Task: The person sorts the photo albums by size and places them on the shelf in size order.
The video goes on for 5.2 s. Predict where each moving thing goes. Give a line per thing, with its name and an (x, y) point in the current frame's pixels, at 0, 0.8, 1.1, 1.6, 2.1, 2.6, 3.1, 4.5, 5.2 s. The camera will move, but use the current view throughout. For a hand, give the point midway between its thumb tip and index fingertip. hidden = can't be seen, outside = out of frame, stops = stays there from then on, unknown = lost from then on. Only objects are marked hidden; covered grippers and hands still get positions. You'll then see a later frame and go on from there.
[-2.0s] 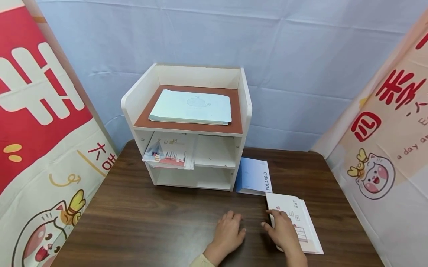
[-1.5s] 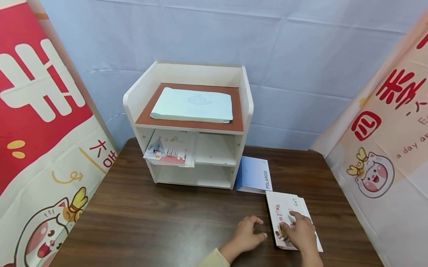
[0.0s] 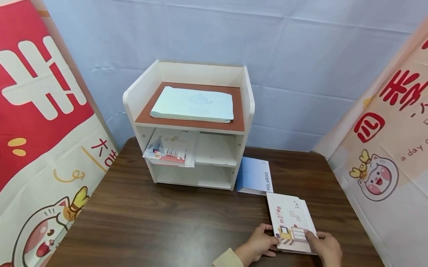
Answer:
white photo album with cartoon room illustration: (292, 222) (291, 222) (293, 222) (291, 222) (277, 219) (270, 215) (262, 209) (226, 198) (222, 191)
left hand: (282, 234) (280, 229) (280, 227) (277, 230) (261, 228) (251, 223) (242, 219) (207, 209) (204, 205)

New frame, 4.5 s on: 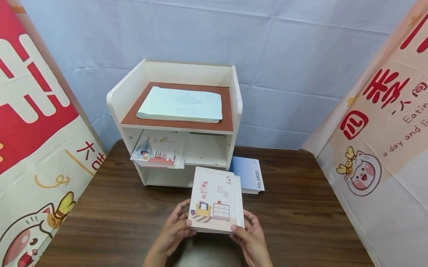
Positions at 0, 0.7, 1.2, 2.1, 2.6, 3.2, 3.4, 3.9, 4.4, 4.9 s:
white photo album with cartoon room illustration: (216, 199) (211, 192) (207, 188) (204, 178) (205, 167) (203, 157) (203, 154) (203, 151) stops
left hand: (197, 210) (193, 206) (188, 203) (183, 195) (186, 185) (185, 172) (185, 169) (187, 166) stops
right hand: (243, 217) (238, 210) (234, 209) (231, 200) (231, 187) (229, 177) (228, 174) (226, 167) stops

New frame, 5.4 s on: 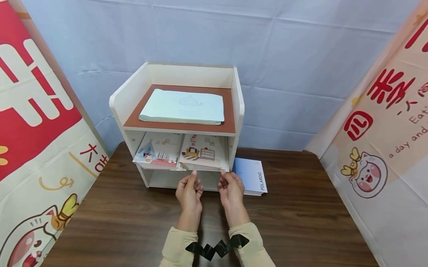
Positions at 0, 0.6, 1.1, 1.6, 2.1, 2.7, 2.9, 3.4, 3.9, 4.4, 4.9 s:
left hand: (198, 173) (207, 183) (214, 192) (223, 199) (230, 198) (239, 197) (241, 197) (241, 194) stops
right hand: (232, 172) (232, 183) (237, 195) (242, 202) (250, 204) (262, 202) (265, 200) (270, 190) (267, 187) (267, 188) (270, 193)

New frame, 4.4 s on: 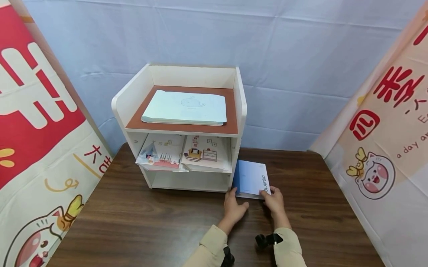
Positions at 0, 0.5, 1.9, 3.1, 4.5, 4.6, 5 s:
blue Polaroid photo album: (252, 179) (255, 184) (253, 198) (243, 213) (210, 206) (209, 205) (209, 199)
left hand: (247, 195) (245, 194) (242, 210) (230, 224) (198, 218) (197, 217) (197, 211)
right hand: (271, 189) (274, 194) (274, 210) (262, 226) (232, 219) (232, 218) (231, 213)

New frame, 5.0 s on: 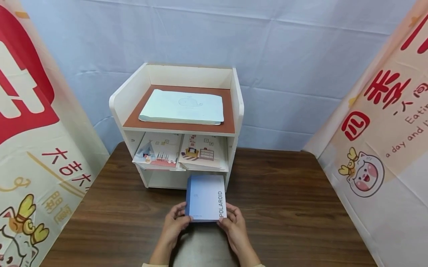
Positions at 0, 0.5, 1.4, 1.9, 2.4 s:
blue Polaroid photo album: (206, 197) (207, 191) (208, 185) (208, 184) hidden
left hand: (194, 210) (195, 200) (196, 191) (197, 188) unknown
right hand: (227, 211) (227, 204) (227, 194) (227, 193) unknown

